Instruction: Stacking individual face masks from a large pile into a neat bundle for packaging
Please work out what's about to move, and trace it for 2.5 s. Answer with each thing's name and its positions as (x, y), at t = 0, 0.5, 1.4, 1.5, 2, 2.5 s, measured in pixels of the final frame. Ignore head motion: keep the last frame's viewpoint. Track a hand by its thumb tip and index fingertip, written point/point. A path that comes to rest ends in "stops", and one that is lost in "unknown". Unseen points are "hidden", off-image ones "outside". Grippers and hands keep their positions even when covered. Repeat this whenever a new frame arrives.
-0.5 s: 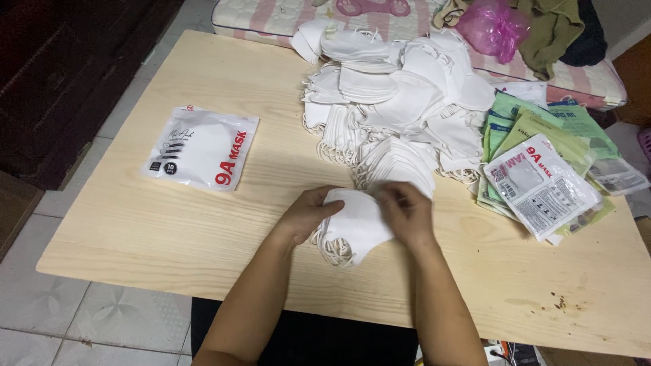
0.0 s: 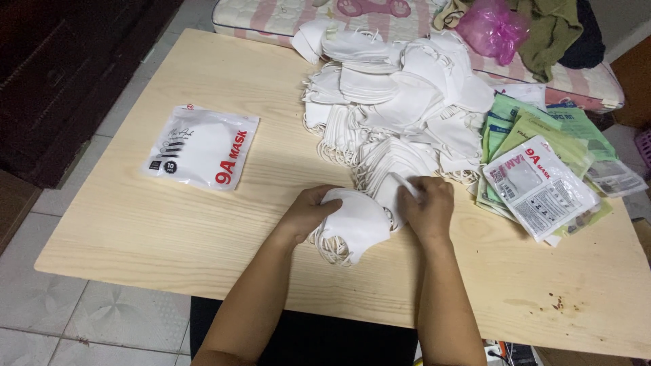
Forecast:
white folded face mask: (394, 196) (366, 230) hidden hidden hidden hidden
white folded face mask: hidden (407, 183) (395, 193) (394, 193) (392, 194) (383, 220)
right hand: (401, 190)/(411, 182) (362, 207)/(369, 197) (407, 190)/(420, 179) (410, 187)/(421, 176) (409, 187)/(412, 185) (389, 202)/(396, 190)

